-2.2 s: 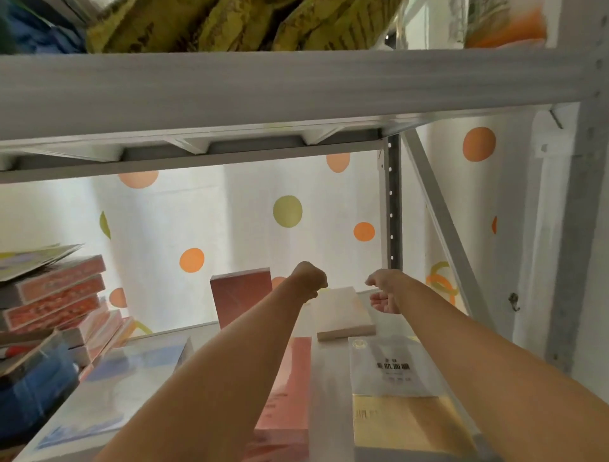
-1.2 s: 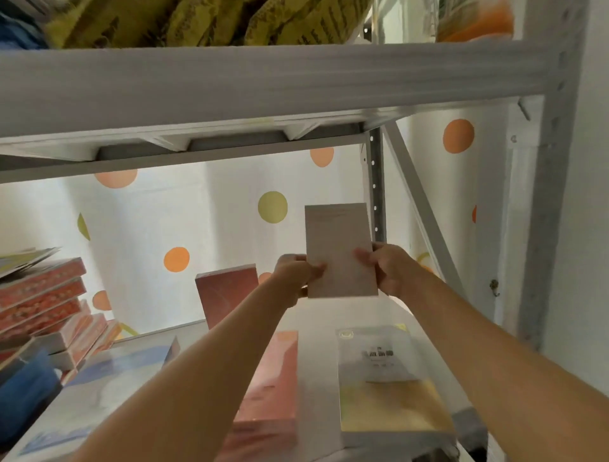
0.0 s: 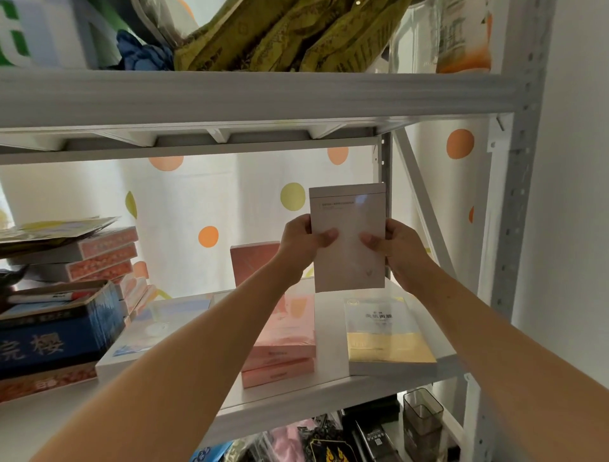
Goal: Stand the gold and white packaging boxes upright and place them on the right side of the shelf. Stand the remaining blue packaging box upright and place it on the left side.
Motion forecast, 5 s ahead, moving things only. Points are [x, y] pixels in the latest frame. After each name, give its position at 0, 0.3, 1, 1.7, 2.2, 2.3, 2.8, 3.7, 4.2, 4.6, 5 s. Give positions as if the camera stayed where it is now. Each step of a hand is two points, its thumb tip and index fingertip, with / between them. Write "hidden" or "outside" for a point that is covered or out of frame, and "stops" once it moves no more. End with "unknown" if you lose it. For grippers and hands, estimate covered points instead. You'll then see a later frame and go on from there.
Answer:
pale beige slim box: [348, 237] [341, 238] [323, 253] [323, 261] stops
blue and white Romeson box: [155, 331] [155, 331] [155, 331] [155, 331] [155, 331] [155, 331] [155, 331] [155, 331] [156, 337] [144, 301] [140, 300]
left hand: [335, 235]/[330, 225] [329, 237]/[323, 227] [311, 249]/[309, 252] [320, 247]/[306, 255] [321, 245]/[306, 256] [319, 245]/[301, 256] [311, 233]/[292, 246] [136, 301]/[130, 296] [147, 334]/[134, 315] [143, 319]/[121, 280] [144, 292]/[139, 282]
right hand: [358, 236]/[360, 221] [358, 241]/[357, 227] [341, 257]/[335, 248] [330, 256]/[338, 244] [331, 254]/[343, 240] [331, 253]/[343, 240] [354, 224]/[376, 215] [171, 295]/[187, 283] [172, 326]/[191, 331] [174, 301]/[184, 285] [177, 280]/[185, 270]

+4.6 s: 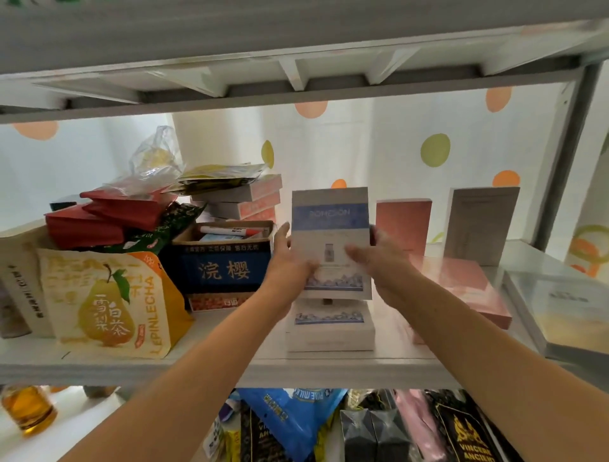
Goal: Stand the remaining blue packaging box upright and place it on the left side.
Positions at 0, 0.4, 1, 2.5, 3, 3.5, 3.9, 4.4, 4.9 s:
blue and white Romeson box: [330, 244] [337, 242] [326, 205] [324, 218] stops
blue and white Romeson box: [330, 324] [330, 324] [330, 324] [332, 309] [330, 278] stops
left hand: [317, 261]/[293, 222] [315, 236]/[306, 226] [290, 185]/[308, 200] [300, 263]/[308, 275] [307, 272]/[293, 247] [275, 258]/[299, 263] [282, 276]/[314, 282] [237, 181]/[271, 188] [299, 201]/[293, 187]
right hand: [344, 248]/[348, 234] [350, 228]/[353, 219] [347, 218]/[335, 208] [344, 271]/[343, 276] [364, 277]/[380, 249] [364, 280]/[359, 261] [385, 272]/[345, 285] [401, 186]/[374, 210] [346, 197]/[356, 188]

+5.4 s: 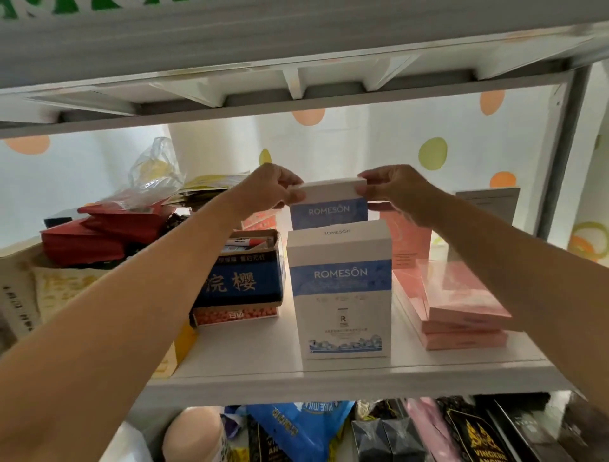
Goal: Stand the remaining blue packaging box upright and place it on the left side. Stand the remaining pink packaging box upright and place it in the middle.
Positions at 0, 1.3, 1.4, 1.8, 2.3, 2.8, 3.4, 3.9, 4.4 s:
pink slim box: [463, 293] [463, 293] [463, 293] [463, 293] [463, 293] [473, 298] [457, 291] [443, 283] [465, 286]
left hand: [305, 197]/[304, 190] [324, 303]/[321, 292] [322, 308]/[320, 295] [318, 314]/[315, 296] [305, 327]/[284, 304] [452, 299]/[420, 280] [435, 296]/[426, 289] [422, 284]/[419, 282] [442, 295]/[435, 259]
right hand: [356, 190]/[357, 180] [363, 286]/[346, 282] [346, 304]/[353, 288] [354, 310]/[354, 293] [372, 311]/[386, 278] [480, 279]/[494, 276] [461, 288]/[473, 300] [451, 275]/[455, 280] [483, 286]/[484, 264]

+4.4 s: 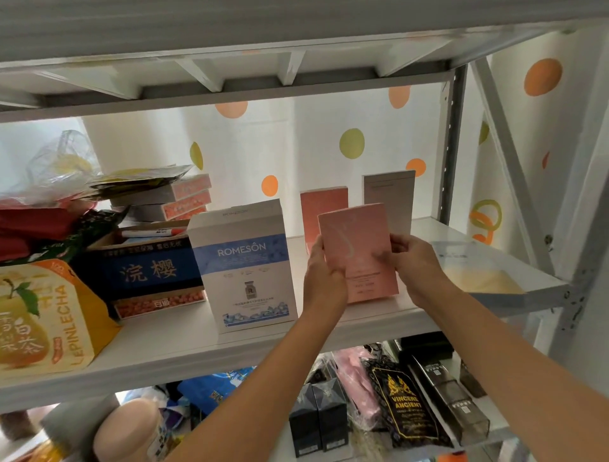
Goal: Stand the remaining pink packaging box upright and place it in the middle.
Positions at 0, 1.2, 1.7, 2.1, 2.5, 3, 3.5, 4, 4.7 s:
pink slim box: [359, 253] [369, 262] [379, 235] [404, 194] [389, 206] [382, 211] [389, 197] stops
pink slim box: [358, 287] [358, 287] [358, 287] [358, 287] [358, 287] [345, 257] [345, 256] [357, 252] [363, 256]
pink slim box: [366, 295] [366, 295] [366, 295] [366, 295] [366, 295] [357, 285] [359, 284] [352, 206] [361, 210]
left hand: [340, 262]/[334, 232] [356, 292]/[330, 261] [366, 278]/[349, 238] [360, 241]/[356, 210] [341, 250]/[338, 226] [332, 264]/[301, 248] [333, 268]/[312, 250] [342, 280]/[323, 229] [359, 276]/[338, 248]
right hand: [374, 252]/[378, 234] [380, 261]/[384, 240] [386, 245]/[387, 225] [405, 208]/[407, 198] [387, 220]/[391, 215] [380, 226]/[397, 219] [360, 262]/[359, 250] [378, 278]/[383, 239] [371, 268]/[378, 237]

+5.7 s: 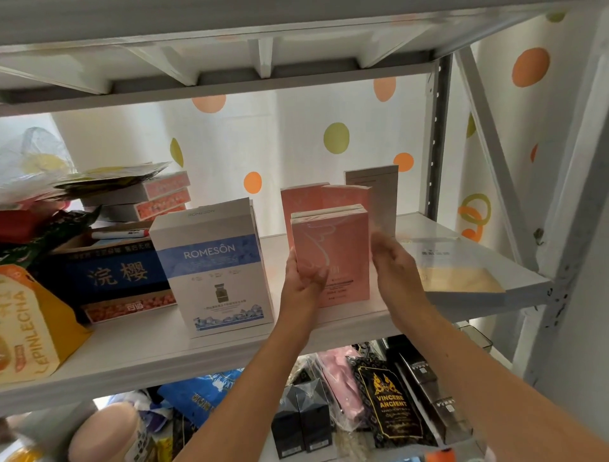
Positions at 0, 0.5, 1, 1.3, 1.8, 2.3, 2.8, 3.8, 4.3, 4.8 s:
blue and white Romeson box: [214, 269] [214, 269] [214, 269] [214, 269] [214, 269] [214, 269] [219, 269] [228, 267] stops
pink slim box: [348, 197] [358, 202] [348, 205] [328, 207] [321, 209] [312, 211] [295, 213] [307, 213] stops
pink slim box: [331, 260] [332, 260] [332, 261] [334, 263] [329, 262] [323, 265] [307, 268] [316, 270] stops
pink slim box: [327, 211] [325, 211] [326, 212] [331, 214] [323, 213] [315, 215] [300, 217] [310, 217] stops
left hand: [327, 266]/[308, 249] [323, 267]/[311, 249] [324, 261]/[309, 245] [324, 259]/[312, 248] [316, 267]/[301, 253] [294, 312]/[264, 277] [224, 292]/[211, 275] [223, 299]/[219, 284] [271, 211]/[270, 177] [304, 169]/[293, 166]
right hand: [373, 230]/[358, 230] [356, 213]/[361, 207] [359, 217]/[353, 202] [375, 221]/[340, 244] [330, 266]/[336, 247] [329, 273]/[326, 256] [307, 280]/[306, 258] [318, 279]/[317, 262] [357, 202]/[352, 194] [311, 173]/[309, 164]

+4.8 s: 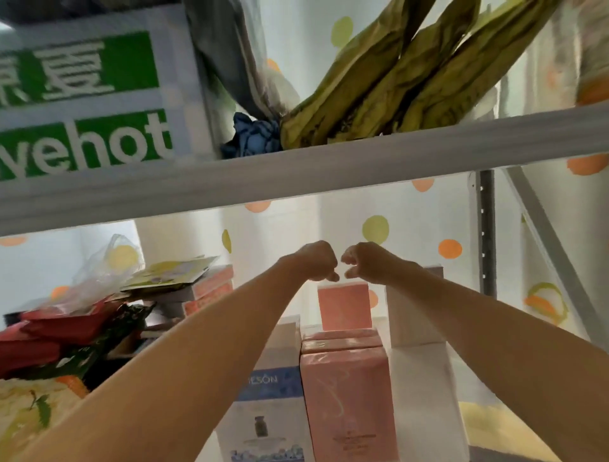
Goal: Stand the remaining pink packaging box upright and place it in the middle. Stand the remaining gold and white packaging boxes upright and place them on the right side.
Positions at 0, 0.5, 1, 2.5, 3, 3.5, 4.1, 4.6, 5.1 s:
pink slim box: [344, 308] [343, 306] [343, 315] [345, 326] stops
gold and white face mask box: [495, 424] [495, 424] [495, 424] [495, 424] [523, 422] [496, 354] [437, 375] [438, 381] [444, 394]
left hand: [339, 277]/[329, 270] [330, 284]/[334, 261] [331, 296]/[328, 291] [485, 368]/[473, 349] [484, 400]/[486, 403] [488, 405]/[456, 332] [303, 446]/[248, 406] [328, 432]/[221, 406] [329, 431]/[225, 404]
right hand: [348, 277]/[346, 266] [347, 289]/[347, 296] [340, 298]/[338, 288] [506, 338]/[507, 339] [538, 412]/[540, 378] [519, 355]/[514, 334] [475, 392]/[461, 366] [474, 395]/[458, 368] [486, 418]/[464, 371]

